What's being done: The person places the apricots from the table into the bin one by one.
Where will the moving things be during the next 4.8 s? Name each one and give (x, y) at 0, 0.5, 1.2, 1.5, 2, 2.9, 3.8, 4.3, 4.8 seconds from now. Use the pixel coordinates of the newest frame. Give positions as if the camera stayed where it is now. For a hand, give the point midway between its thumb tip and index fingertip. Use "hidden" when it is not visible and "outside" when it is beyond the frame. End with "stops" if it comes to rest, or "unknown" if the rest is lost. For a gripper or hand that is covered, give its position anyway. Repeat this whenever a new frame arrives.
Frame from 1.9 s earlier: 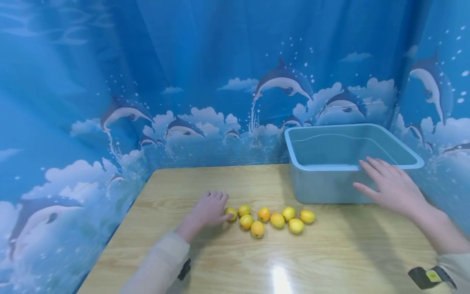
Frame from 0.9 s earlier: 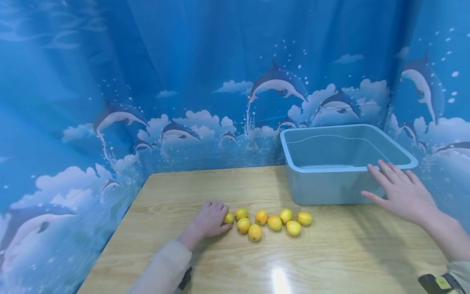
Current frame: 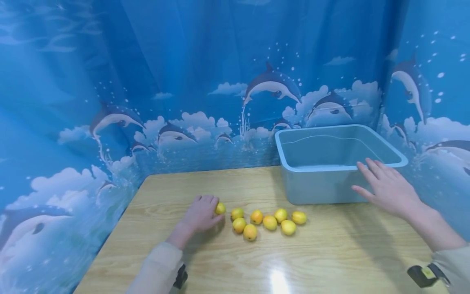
yellow apricot: (220, 208) (227, 196) (236, 180) (240, 173) (252, 160) (281, 148) (304, 152) hidden hidden
left hand: (220, 212) (228, 199) (236, 183) (239, 177) (251, 163) (281, 150) (303, 154) (306, 154) (295, 157)

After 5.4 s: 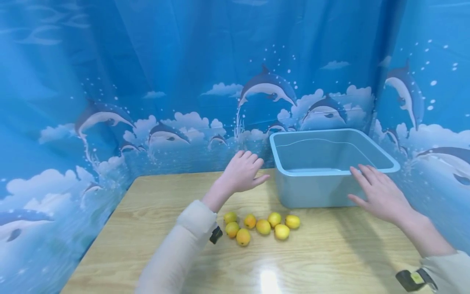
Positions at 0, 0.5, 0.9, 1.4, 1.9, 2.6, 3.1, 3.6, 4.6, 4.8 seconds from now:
yellow apricot: (231, 218) (231, 218) (231, 218) (231, 218) (231, 215) (232, 213) (236, 208) (238, 200) (256, 181) (262, 179)
left hand: (264, 172) (248, 190) (236, 202) (230, 210) (228, 216) (231, 216) (235, 210) (237, 203) (255, 183) (262, 181)

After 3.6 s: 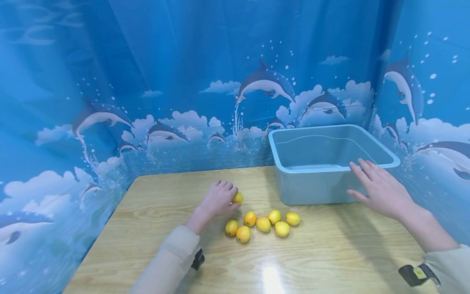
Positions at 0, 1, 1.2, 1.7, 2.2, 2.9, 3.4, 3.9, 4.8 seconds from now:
yellow apricot: (237, 198) (254, 179) (261, 178) (277, 171) (289, 162) (301, 157) (305, 156) hidden hidden
left hand: (236, 201) (254, 181) (261, 179) (278, 173) (289, 164) (302, 159) (306, 157) (298, 157) (255, 180)

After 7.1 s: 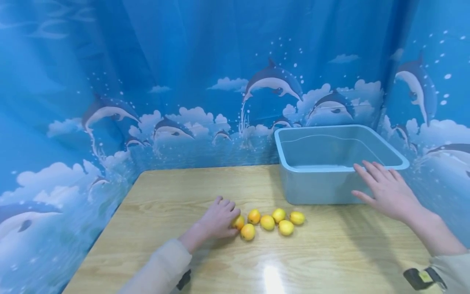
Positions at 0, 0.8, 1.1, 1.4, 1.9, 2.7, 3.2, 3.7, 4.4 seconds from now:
yellow-orange apricot: (238, 222) (244, 206) (248, 201) (257, 190) (272, 173) (296, 157) (301, 154) (302, 158) (305, 164)
left hand: (236, 224) (242, 209) (246, 204) (254, 194) (270, 176) (293, 160) (298, 156) (301, 155) (286, 164)

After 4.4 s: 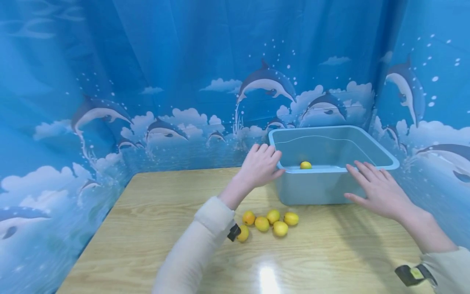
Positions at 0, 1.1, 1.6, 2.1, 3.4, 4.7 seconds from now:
yellow-orange apricot: (243, 234) (243, 234) (243, 234) (242, 232) (248, 230) (261, 178)
left hand: (280, 165) (249, 196) (242, 219) (240, 235) (247, 233) (261, 181)

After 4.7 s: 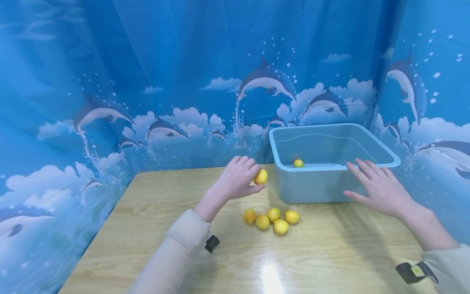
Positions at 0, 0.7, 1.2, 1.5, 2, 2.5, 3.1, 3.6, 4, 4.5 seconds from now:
yellow-orange apricot: (260, 176) (276, 156) (287, 153) (292, 154) hidden hidden hidden hidden hidden hidden
left hand: (261, 180) (276, 159) (287, 157) (292, 158) (295, 156) (276, 162) (255, 185) (248, 207) (247, 218) (247, 223)

